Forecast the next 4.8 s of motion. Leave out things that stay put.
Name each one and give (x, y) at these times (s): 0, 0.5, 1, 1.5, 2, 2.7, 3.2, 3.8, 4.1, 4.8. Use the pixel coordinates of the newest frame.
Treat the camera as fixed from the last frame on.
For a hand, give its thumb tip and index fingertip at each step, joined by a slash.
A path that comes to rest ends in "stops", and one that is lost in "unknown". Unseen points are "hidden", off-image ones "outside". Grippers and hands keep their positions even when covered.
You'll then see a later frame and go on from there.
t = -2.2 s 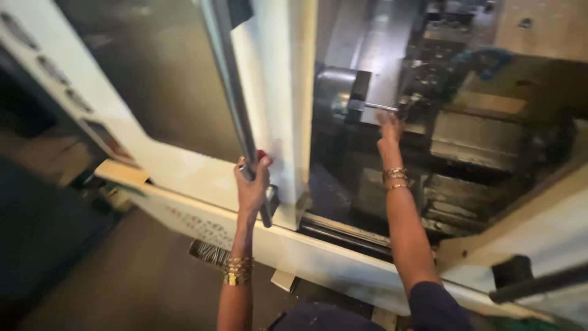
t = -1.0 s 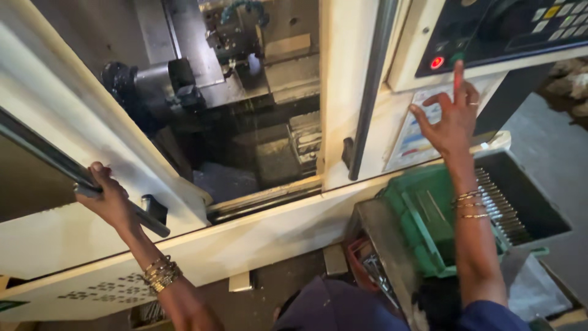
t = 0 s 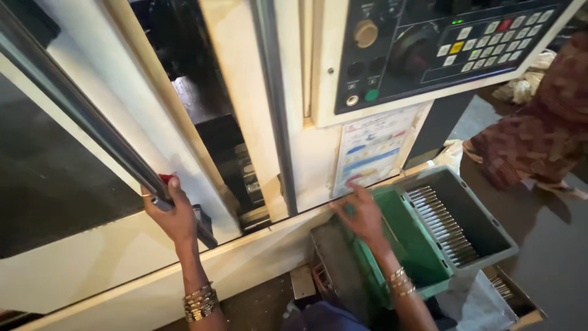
cream sliding machine door with window and black handle: (78, 156) (141, 127) (140, 132) (73, 142) (47, 178) outside stops
short steel rod: (160, 202) (219, 181) (211, 190) (207, 199) (218, 206) (234, 259) (276, 296) (281, 291) (281, 284) (350, 253)
left hand: (174, 176)/(168, 178) (231, 160)/(222, 161) (216, 171)/(215, 166) (209, 183)/(217, 176) (221, 193)/(229, 185) (239, 252)/(231, 235) (279, 299)/(259, 267) (224, 323)/(210, 283) (208, 329)/(210, 289) outside
right hand: (333, 205)/(342, 203) (360, 239)/(364, 235) (352, 245)/(358, 236) (344, 244)/(350, 234) (348, 239)/(360, 227) (342, 253)/(359, 235) (278, 309)/(275, 301) (283, 289)/(271, 288) (288, 281)/(273, 283) (352, 252)/(352, 248)

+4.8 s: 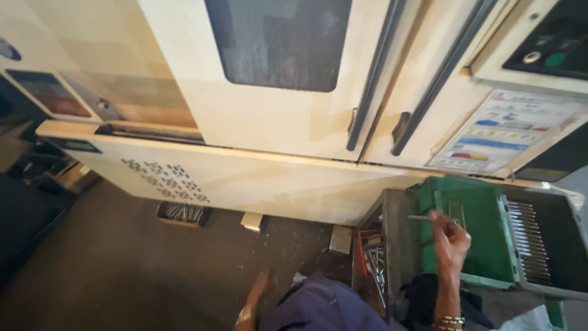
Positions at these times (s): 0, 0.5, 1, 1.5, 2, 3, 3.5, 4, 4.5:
cream sliding machine door with window and black handle: (276, 64) (276, 64) (276, 64) (276, 64) (276, 64) (276, 64) (276, 64) (276, 64) (290, 25)
short steel rod: (430, 219) (277, 248) (265, 260) (260, 281) (266, 279) (335, 241) (324, 249) (384, 238) (485, 231)
left hand: (285, 270)/(275, 264) (321, 251)/(318, 243) (348, 255)/(345, 250) (345, 261)/(339, 258) (344, 268)/(340, 263) (373, 280)/(374, 264) (391, 318)/(420, 285) (352, 185)/(346, 151) (374, 105)/(373, 112)
right hand: (433, 218)/(433, 216) (279, 265)/(281, 260) (268, 294)/(271, 273) (272, 318)/(272, 296) (285, 309)/(276, 291) (326, 240)/(327, 229) (312, 252)/(313, 249) (380, 238)/(379, 230) (478, 228)/(479, 225)

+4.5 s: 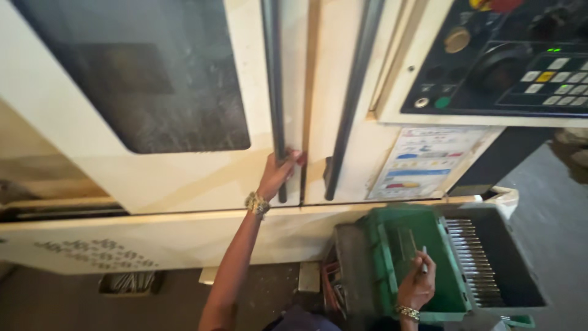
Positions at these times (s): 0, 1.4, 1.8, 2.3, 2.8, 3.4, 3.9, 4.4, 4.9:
cream sliding machine door with window and black handle: (170, 101) (143, 108) (134, 105) (143, 114) (140, 116) (127, 86) (57, 80) outside outside
short steel rod: (424, 260) (406, 273) (408, 275) (406, 277) (406, 276) (408, 278) (384, 279) (228, 170) (219, 98)
short steel rod: hidden hidden hidden hidden hidden hidden hidden (164, 87) (196, 83)
left hand: (298, 152)/(300, 157) (298, 160)/(299, 165) (300, 161)/(302, 165) (299, 162)/(302, 166) (297, 162)/(300, 167) (275, 160)/(278, 162) (191, 147)/(192, 145) (109, 139)/(127, 150) (80, 134)/(93, 148)
right hand: (418, 257)/(419, 254) (401, 263)/(406, 273) (402, 265)/(407, 274) (402, 266)/(408, 276) (401, 265)/(407, 275) (403, 266)/(408, 275) (380, 267)/(378, 266) (229, 176)/(228, 171) (224, 82)/(220, 88)

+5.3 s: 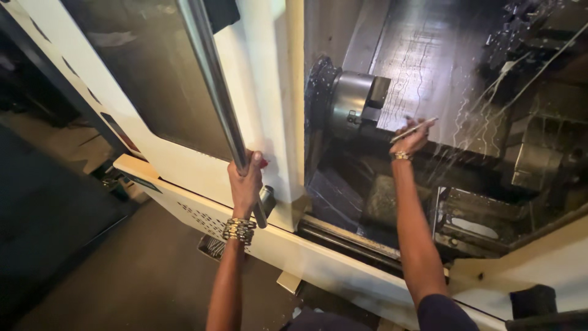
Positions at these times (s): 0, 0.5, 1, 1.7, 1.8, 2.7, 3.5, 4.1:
cream sliding machine door with window and black handle: (184, 101) (179, 102) (178, 106) (184, 115) (181, 113) (190, 116) (237, 121) (258, 121)
short steel rod: (404, 134) (388, 111) (388, 112) (387, 108) (387, 111) (391, 115) stops
short steel rod: (420, 126) (402, 110) (405, 120) (396, 117) (396, 119) (365, 193) outside outside
left hand: (258, 150)/(261, 162) (252, 151)/(258, 164) (251, 149)/(255, 161) (249, 146)/(253, 161) (250, 145)/(254, 160) (259, 155)/(262, 162) (267, 149)/(272, 165) (285, 155)/(287, 173)
right hand: (435, 117)/(423, 115) (414, 104)/(393, 107) (400, 110)/(402, 111) (383, 125)/(396, 105) (383, 126)/(396, 106) (366, 187)/(373, 171) outside outside

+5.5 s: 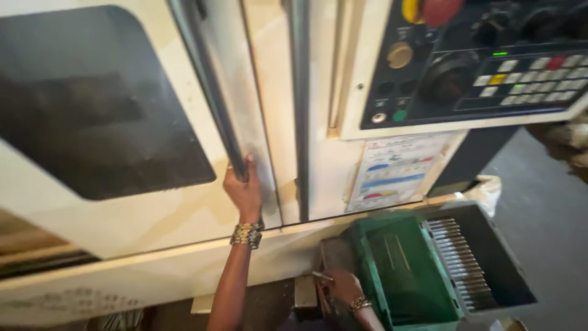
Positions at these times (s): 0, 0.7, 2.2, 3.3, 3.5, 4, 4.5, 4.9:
cream sliding machine door with window and black handle: (133, 124) (121, 194) stops
short steel rod: (324, 277) (272, 250) (269, 276) (272, 284) (268, 283) (262, 279) (259, 284) (258, 281)
left hand: (252, 154)/(251, 163) (254, 262)/(230, 229) (254, 292)/(237, 275) (270, 310)/(250, 266) (265, 308)/(250, 265) (256, 297)/(239, 263) stops
right hand: (324, 280)/(323, 275) (279, 258)/(276, 249) (278, 275)/(268, 265) (280, 260)/(273, 265) (273, 267)/(269, 263) (264, 276)/(262, 258) (256, 283)/(257, 255) (256, 284)/(266, 242)

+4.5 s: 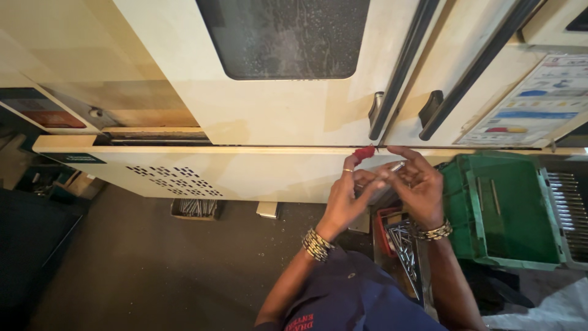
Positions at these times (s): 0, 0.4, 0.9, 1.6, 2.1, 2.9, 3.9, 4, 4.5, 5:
short steel rod: (389, 173) (386, 171) (379, 172) (380, 197) (360, 170) (362, 170) (366, 177) (368, 178) (370, 178) (362, 168)
left hand: (382, 184)/(366, 151) (380, 184)/(362, 153) (376, 182)/(361, 153) (375, 199)/(373, 183) (360, 172)/(347, 146) (362, 177)/(351, 147) (369, 177)/(352, 140) (370, 179)/(353, 142) (374, 181)/(357, 146) (363, 171)/(347, 137)
right hand: (386, 171)/(391, 147) (386, 172)/(402, 136) (415, 158)/(425, 138) (379, 195)/(376, 177) (366, 200)/(376, 169) (369, 192)/(381, 194) (370, 190)/(381, 176) (369, 188)/(381, 176) (373, 188)/(384, 189) (363, 188)/(374, 175)

